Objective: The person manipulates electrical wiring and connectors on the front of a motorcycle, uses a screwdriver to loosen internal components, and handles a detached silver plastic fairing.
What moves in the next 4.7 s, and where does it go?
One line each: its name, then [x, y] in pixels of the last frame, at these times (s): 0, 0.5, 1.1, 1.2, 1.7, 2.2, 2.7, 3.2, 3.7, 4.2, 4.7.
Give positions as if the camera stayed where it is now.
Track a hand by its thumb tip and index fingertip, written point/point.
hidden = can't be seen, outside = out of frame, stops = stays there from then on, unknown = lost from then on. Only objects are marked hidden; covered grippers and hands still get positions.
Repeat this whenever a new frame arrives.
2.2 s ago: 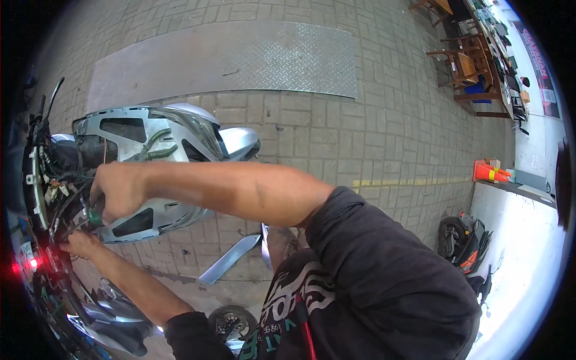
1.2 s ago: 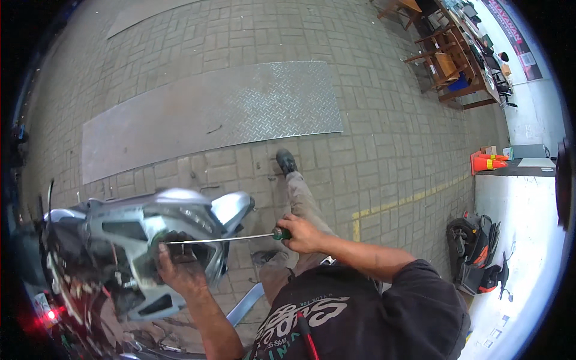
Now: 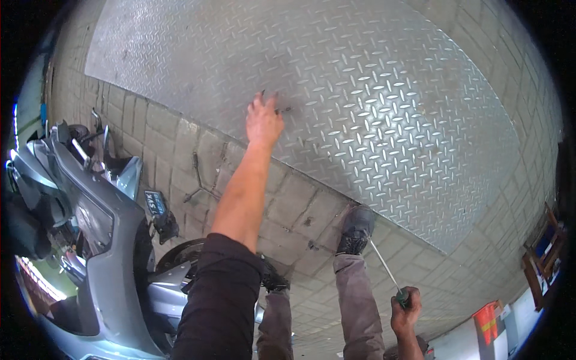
long green-handled screwdriver: [389, 274] [397, 262] [403, 276] [407, 286] outside hidden hidden [70, 344] hidden [72, 343] [78, 346]
left hand: [277, 113]/[272, 94] [261, 96]/[254, 91] [299, 240]/[301, 239] [304, 319]/[303, 305] outside unknown
right hand: [395, 300]/[402, 293] [401, 292]/[408, 285] [402, 311]/[408, 303] [403, 318]/[410, 308] outside outside outside unknown

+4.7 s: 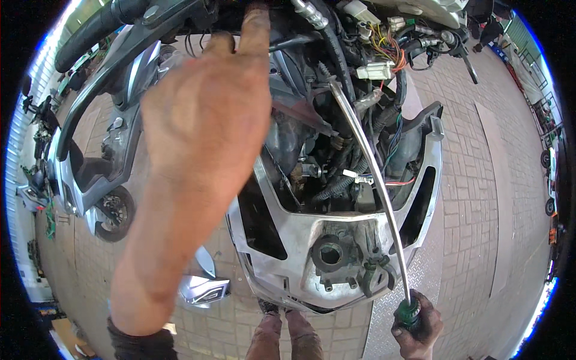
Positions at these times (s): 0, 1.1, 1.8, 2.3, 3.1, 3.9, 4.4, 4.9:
long green-handled screwdriver: [387, 205] [387, 211] [418, 198] [442, 180] [449, 170] [451, 163] [459, 172] [442, 205]
left hand: [225, 84]/[248, 19] [290, 36]/[269, 36] [283, 7]/[251, 14] [279, 17]/[254, 19] [281, 12]/[256, 16] [288, 17]/[257, 15] [293, 16]/[262, 16] [289, 21]/[270, 32]
right hand: [390, 328]/[410, 291] [375, 341]/[403, 301] [405, 329]/[428, 292] [423, 331]/[457, 283] [424, 344]/[465, 285] [422, 346]/[470, 277] outside/[481, 288] outside/[482, 338]

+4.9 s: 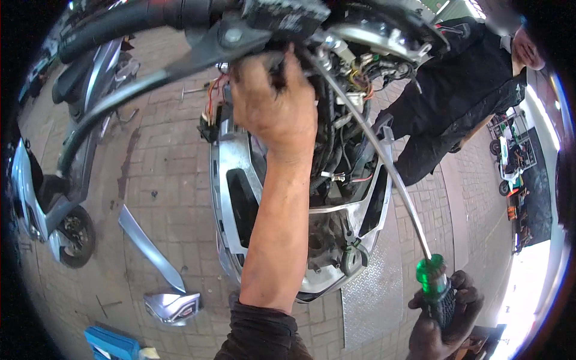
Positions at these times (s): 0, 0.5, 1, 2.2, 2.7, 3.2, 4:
long green-handled screwdriver: [400, 189] [371, 231] [328, 223] [330, 251] [320, 258] [354, 271] [343, 264]
left hand: [288, 50]/[271, 58] [301, 136]/[304, 130] [302, 138]/[323, 136] [307, 130]/[306, 145] [298, 123]/[297, 138] [301, 115]/[305, 127] [297, 107]/[301, 125]
right hand: [430, 316]/[457, 275] [388, 316]/[421, 290] [376, 274]/[352, 278] [351, 306]/[344, 293] [340, 316]/[343, 297] [347, 343]/[390, 312] [327, 336]/[371, 311]

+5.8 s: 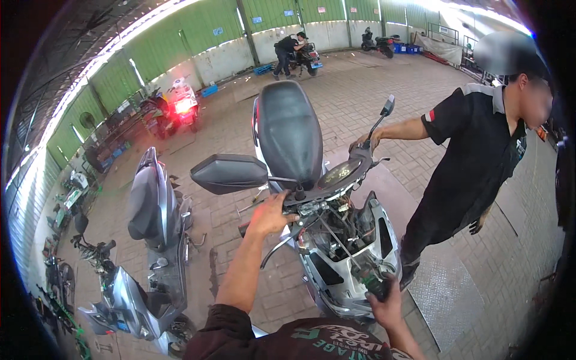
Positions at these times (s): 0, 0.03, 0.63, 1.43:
long green-handled screwdriver: [353, 259] [354, 259] [351, 256] [345, 269]
right hand: [376, 286]/[383, 276] [373, 288]/[384, 275] [366, 293]/[377, 274] [359, 285]/[359, 282]

